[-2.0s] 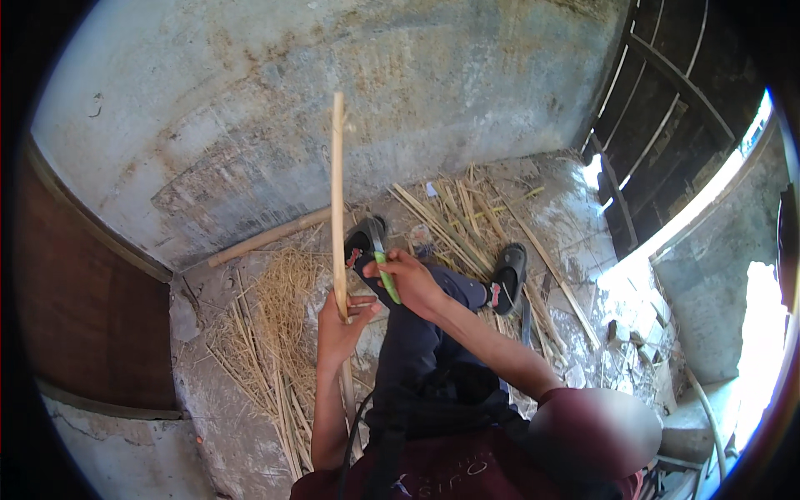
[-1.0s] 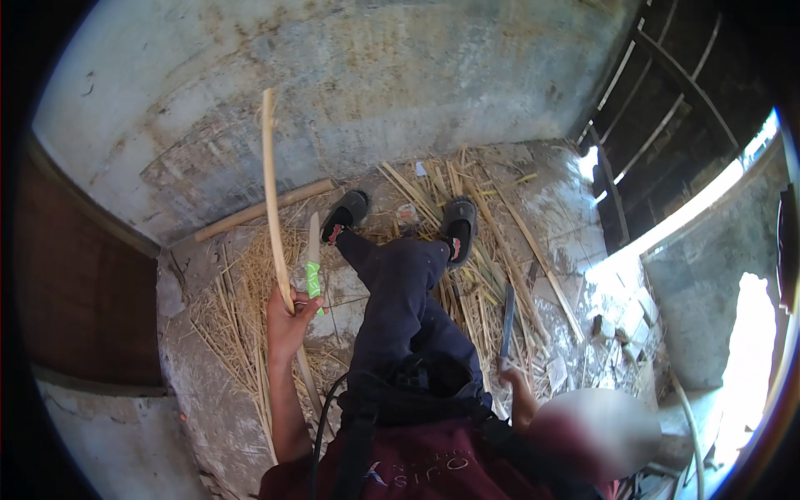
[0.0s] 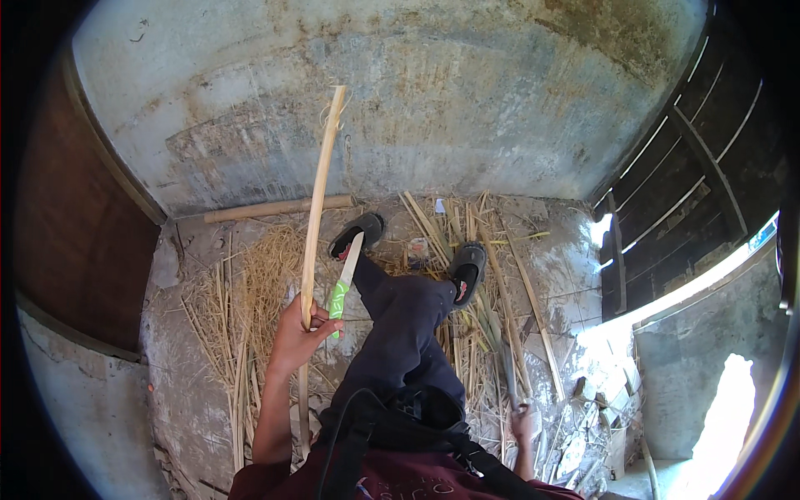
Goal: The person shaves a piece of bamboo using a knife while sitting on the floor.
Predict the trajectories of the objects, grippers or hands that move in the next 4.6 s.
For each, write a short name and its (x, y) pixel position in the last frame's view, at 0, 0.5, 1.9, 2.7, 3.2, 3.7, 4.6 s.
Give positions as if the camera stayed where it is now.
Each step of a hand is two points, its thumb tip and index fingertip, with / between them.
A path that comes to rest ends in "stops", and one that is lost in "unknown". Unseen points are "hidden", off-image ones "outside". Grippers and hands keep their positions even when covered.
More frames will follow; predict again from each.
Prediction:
green-handled knife: (342, 284) (345, 285) (346, 289) (350, 292) (355, 295) stops
dark-bladed machete: (510, 375) (512, 444) (501, 459) (504, 459) (499, 456) (506, 460) hidden
right hand: (514, 410)/(523, 405) (527, 414)/(541, 417) (500, 446)/(507, 451) (489, 453)/(500, 458) (473, 452)/(487, 457) (495, 450)/(502, 458) (542, 462)/(545, 469)

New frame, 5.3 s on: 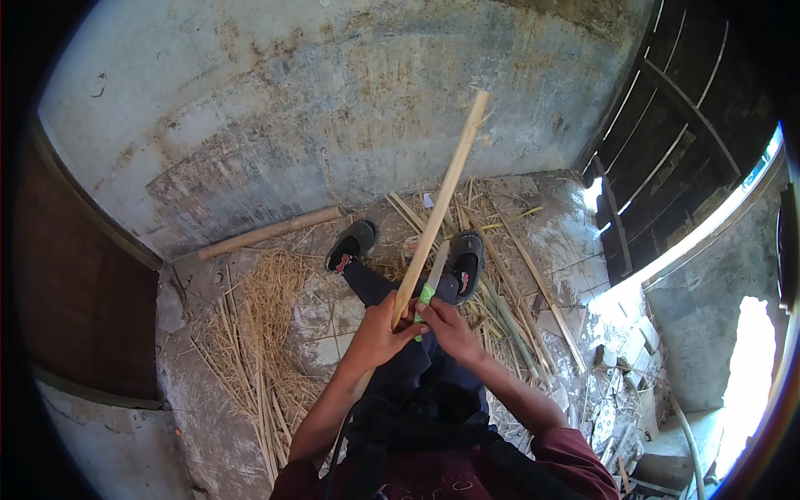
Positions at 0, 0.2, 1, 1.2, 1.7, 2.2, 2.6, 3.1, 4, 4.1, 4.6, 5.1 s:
long bamboo strip: (420, 256) (414, 262) (436, 277) (443, 279) (443, 288) (433, 286) (425, 287) (420, 286) (410, 288) (408, 289) (415, 307) (349, 301)
green-handled knife: (429, 289) (457, 273) (446, 297) (448, 301) (498, 253) (498, 236) (488, 229) (511, 208) (459, 234) (463, 228) (502, 204) (542, 246)
left hand: (425, 326)/(411, 305) (417, 316)/(407, 307) (420, 313)/(419, 328) (422, 313)/(423, 331) (411, 336)/(406, 354) (391, 342)/(389, 351) (386, 344)/(381, 347) (377, 341)/(374, 348) (373, 344)/(372, 360) (372, 347)/(370, 356) (369, 356)/(365, 362) (339, 349)/(334, 353)
right hand: (422, 305)/(409, 306) (446, 286)/(435, 287) (450, 309)/(459, 307) (446, 310)/(457, 309) (498, 261)/(505, 265) (494, 245)/(500, 243) (491, 234)/(493, 229) (508, 212)/(511, 211) (465, 241)/(460, 228) (468, 238)/(463, 225) (499, 210)/(503, 211) (531, 240)/(527, 241)

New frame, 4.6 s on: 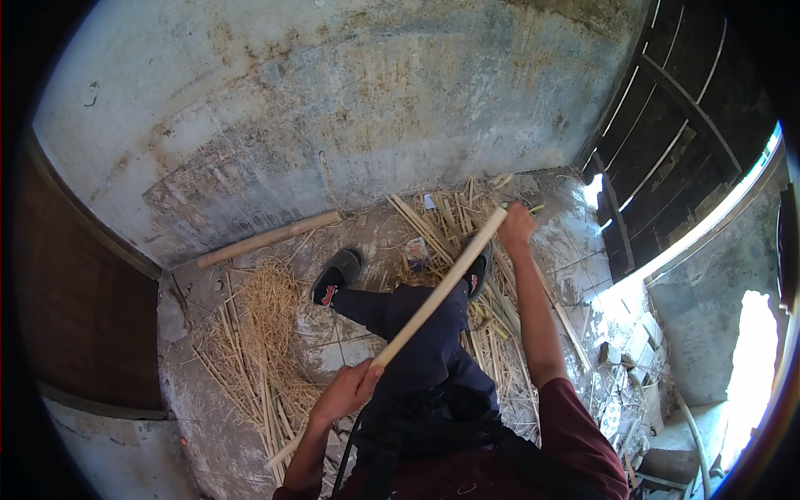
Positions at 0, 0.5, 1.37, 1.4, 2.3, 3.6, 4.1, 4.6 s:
long bamboo strip: (421, 315) (353, 311) (376, 303) (380, 301) (416, 267) (427, 277) (425, 279) (416, 282)
green-handled knife: (505, 206) (545, 247) (535, 330) (543, 324) (440, 301) (426, 310) (421, 315) (461, 280)
left hand: (377, 366)/(372, 372) (345, 359)/(340, 363) (351, 356)/(349, 361) (354, 354)/(352, 360) (393, 327)/(399, 324) (398, 338)/(409, 333) (395, 338)/(405, 331) (388, 344)/(397, 335)
right hand: (502, 212)/(505, 213) (534, 240)/(530, 242) (537, 330)/(533, 339) (539, 323)/(535, 330) (441, 309)/(448, 303) (426, 319)/(437, 314) (422, 326)/(430, 324) (450, 299)/(459, 300)

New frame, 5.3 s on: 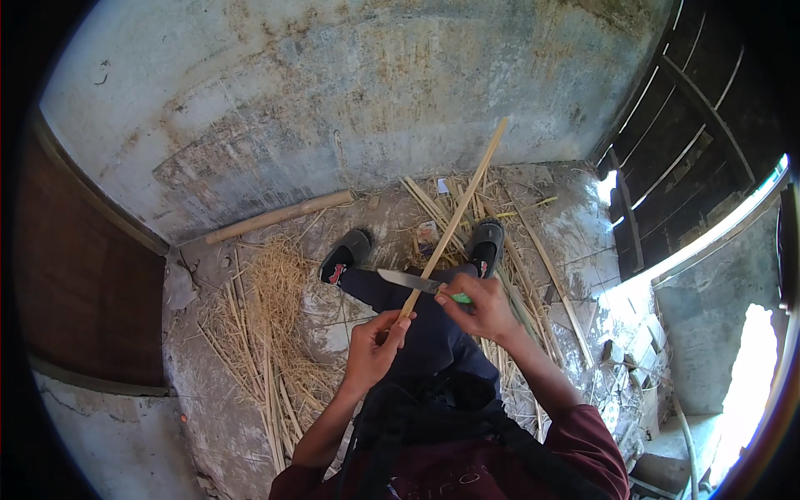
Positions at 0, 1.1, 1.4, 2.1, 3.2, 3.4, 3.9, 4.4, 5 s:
long bamboo strip: (434, 260) (427, 266) (437, 267) (423, 270) (388, 275) (397, 276) (433, 259) (434, 250) (446, 252)
green-handled knife: (441, 289) (470, 260) (457, 262) (510, 198) (581, 266) (547, 296) (540, 232) (463, 272) (447, 298)
left hand: (406, 322)/(411, 311) (399, 329)/(402, 316) (401, 329)/(403, 317) (387, 340)/(391, 328) (370, 337)/(372, 324) (376, 340)/(385, 328) (392, 322)/(408, 334) (397, 312)/(407, 334) (423, 316)/(414, 336)
right hand: (440, 300)/(449, 293) (469, 269)/(478, 270) (457, 269)/(465, 268) (509, 203)/(518, 208) (583, 260)/(578, 265) (554, 287)/(551, 291) (545, 232)/(529, 224) (469, 282)/(477, 258) (446, 303)/(446, 292)

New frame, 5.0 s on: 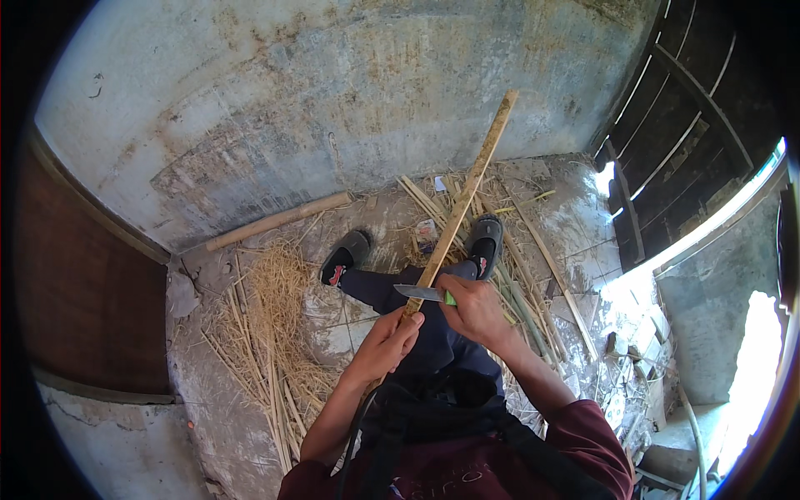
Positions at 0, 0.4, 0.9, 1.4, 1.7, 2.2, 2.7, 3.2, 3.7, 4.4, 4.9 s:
long bamboo strip: (441, 250) (437, 251) (437, 248) (441, 245) (436, 243) (436, 243) (436, 253) (427, 251) (426, 255) (373, 262) (419, 257)
green-handled knife: (444, 296) (441, 294) (452, 269) (451, 269) (449, 263) (445, 260) (483, 203) (469, 193) (486, 163) (559, 235) (516, 234)
left hand: (420, 315)/(412, 335) (420, 309)/(414, 329) (416, 309)/(411, 326) (414, 309)/(408, 336) (411, 307)/(404, 334) (415, 306)/(408, 331) (409, 319)/(406, 341) (401, 322)/(399, 345) (399, 328)/(397, 350) (365, 323)/(366, 340) (398, 321)/(397, 336)
right hand: (444, 301)/(443, 290) (443, 296)/(440, 288) (453, 270)/(452, 261) (451, 270)/(446, 259) (450, 262)/(449, 254) (448, 254)/(445, 245) (483, 208)/(479, 200) (474, 196)/(469, 187) (492, 167)/(488, 159) (550, 228)/(557, 229) (512, 237)/(514, 227)

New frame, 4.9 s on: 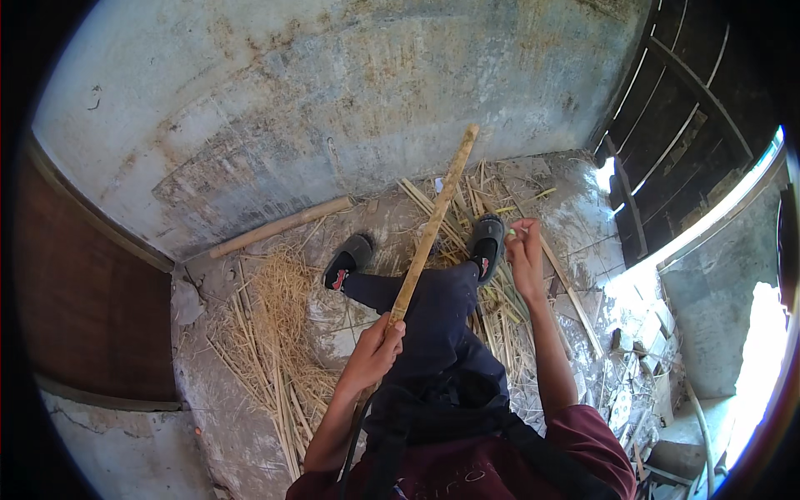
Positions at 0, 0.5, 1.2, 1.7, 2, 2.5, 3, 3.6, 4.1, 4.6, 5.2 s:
long bamboo strip: (419, 260) (440, 251) (447, 252) (443, 250) (435, 243) (433, 242) (435, 240) (440, 241) (439, 244) (428, 249) (418, 241)
green-handled knife: (515, 234) (450, 291) (446, 294) (444, 295) (465, 271) (463, 261) (431, 295) (438, 295) (447, 280) (489, 225) (423, 293)
left hand: (400, 324)/(399, 339) (409, 315)/(410, 340) (413, 320)/(409, 348) (413, 319)/(413, 348) (407, 316)/(406, 345) (406, 322)/(403, 346) (403, 312)/(400, 325) (404, 313)/(399, 320) (402, 318)/(393, 332) (392, 327)/(385, 341) (384, 320)/(386, 340)
right hand: (512, 237)/(514, 227) (451, 304)/(453, 290) (450, 306)/(451, 302) (445, 307)/(449, 306) (459, 285)/(460, 279) (461, 275)/(464, 274) (437, 309)/(434, 303) (446, 303)/(445, 300) (451, 292)/(449, 288) (482, 241)/(488, 245) (430, 304)/(426, 300)

